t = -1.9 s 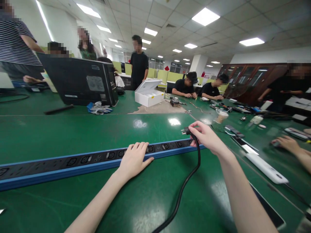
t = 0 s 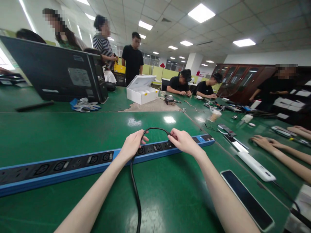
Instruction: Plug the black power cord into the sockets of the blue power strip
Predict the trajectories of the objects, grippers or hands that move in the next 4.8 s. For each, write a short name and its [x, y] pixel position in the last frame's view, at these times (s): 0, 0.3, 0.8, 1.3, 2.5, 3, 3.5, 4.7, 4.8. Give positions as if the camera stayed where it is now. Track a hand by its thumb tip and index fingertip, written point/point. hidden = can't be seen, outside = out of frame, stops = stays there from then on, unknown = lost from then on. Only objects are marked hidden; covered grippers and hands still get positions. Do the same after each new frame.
black power cord: [132, 172] [140, 175] [143, 178] [144, 178] [146, 181] [146, 182] [147, 183] [143, 179] [143, 177]
left hand: [144, 131]/[147, 135] [145, 147]/[147, 142] [143, 162]/[143, 146] [143, 163]/[142, 147] [142, 163]/[140, 148] [142, 164]/[140, 148] [142, 164]/[140, 148] [143, 162]/[142, 148] [143, 162]/[143, 147]
right hand: [170, 137]/[172, 138] [168, 135]/[170, 138] [164, 137]/[167, 137] [162, 138]/[166, 137] [160, 139]/[167, 143] [160, 138]/[167, 142] [159, 139]/[166, 143] [163, 134]/[167, 138] [166, 128]/[170, 132]

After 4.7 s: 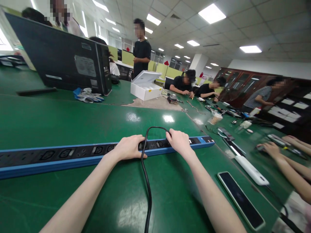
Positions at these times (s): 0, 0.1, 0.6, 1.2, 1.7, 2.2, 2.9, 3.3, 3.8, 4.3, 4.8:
black power cord: [145, 173] [146, 171] [177, 171] [203, 181] [198, 188] [197, 190] [196, 193] [195, 198] stops
left hand: [147, 157]/[146, 143] [147, 157]/[147, 142] [158, 155]/[157, 139] [180, 149]/[176, 138] stops
right hand: [168, 132]/[171, 136] [173, 126]/[175, 131] [196, 132]/[191, 131] [194, 134]/[194, 137] [188, 137]/[189, 137] [187, 137]/[190, 140] [182, 140]/[187, 144] [183, 140]/[187, 143] [183, 141]/[187, 144] [257, 205]/[253, 197] [250, 207]/[252, 203]

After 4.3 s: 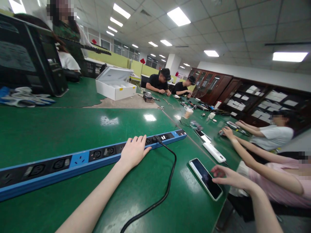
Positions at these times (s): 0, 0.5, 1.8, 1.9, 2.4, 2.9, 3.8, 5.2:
black power cord: [168, 189] [168, 189] [168, 189] [168, 189] [168, 188] [168, 187] [161, 180] [176, 176]
right hand: [215, 179]/[214, 174] [212, 183]/[214, 179] [195, 144]/[193, 143] [179, 138]/[178, 136] [154, 138]/[160, 140] [154, 137]/[159, 139] [174, 115]/[173, 122] [173, 133]/[175, 131]

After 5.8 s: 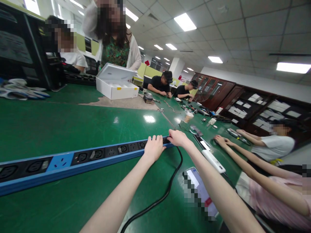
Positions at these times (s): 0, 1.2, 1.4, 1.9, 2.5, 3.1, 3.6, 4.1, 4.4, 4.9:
black power cord: [170, 186] [169, 186] [169, 185] [169, 184] [170, 184] [182, 185] stops
right hand: [169, 138]/[171, 136] [168, 139]/[170, 137] [167, 137]/[171, 138] [166, 137]/[171, 138] [168, 135]/[172, 137] [182, 131]/[184, 133] [175, 136]/[178, 136] [173, 136]/[177, 136] [172, 136]/[176, 138] [200, 187]/[201, 167]

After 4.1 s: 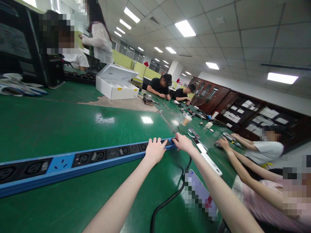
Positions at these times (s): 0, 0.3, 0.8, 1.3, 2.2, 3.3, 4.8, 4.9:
right hand: [174, 139]/[177, 139] [173, 139]/[176, 141] [200, 191]/[200, 171] [204, 192]/[208, 178] [174, 141]/[178, 143] stops

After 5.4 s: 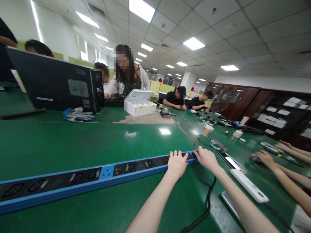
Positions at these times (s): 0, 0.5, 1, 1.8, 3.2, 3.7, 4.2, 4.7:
black power cord: [208, 197] [206, 198] [218, 203] [202, 196] [175, 178] [177, 182] stops
left hand: [188, 164]/[188, 153] [188, 163]/[188, 153] [188, 163]/[188, 153] [203, 162]/[199, 162] [175, 133]/[177, 138] [182, 158]/[175, 143] [185, 165]/[183, 153] [186, 164]/[183, 154]
right hand: [195, 152]/[199, 153] [196, 148]/[200, 150] [216, 142]/[215, 143] [205, 140]/[202, 138] [204, 141]/[205, 142] [199, 147]/[201, 148] stops

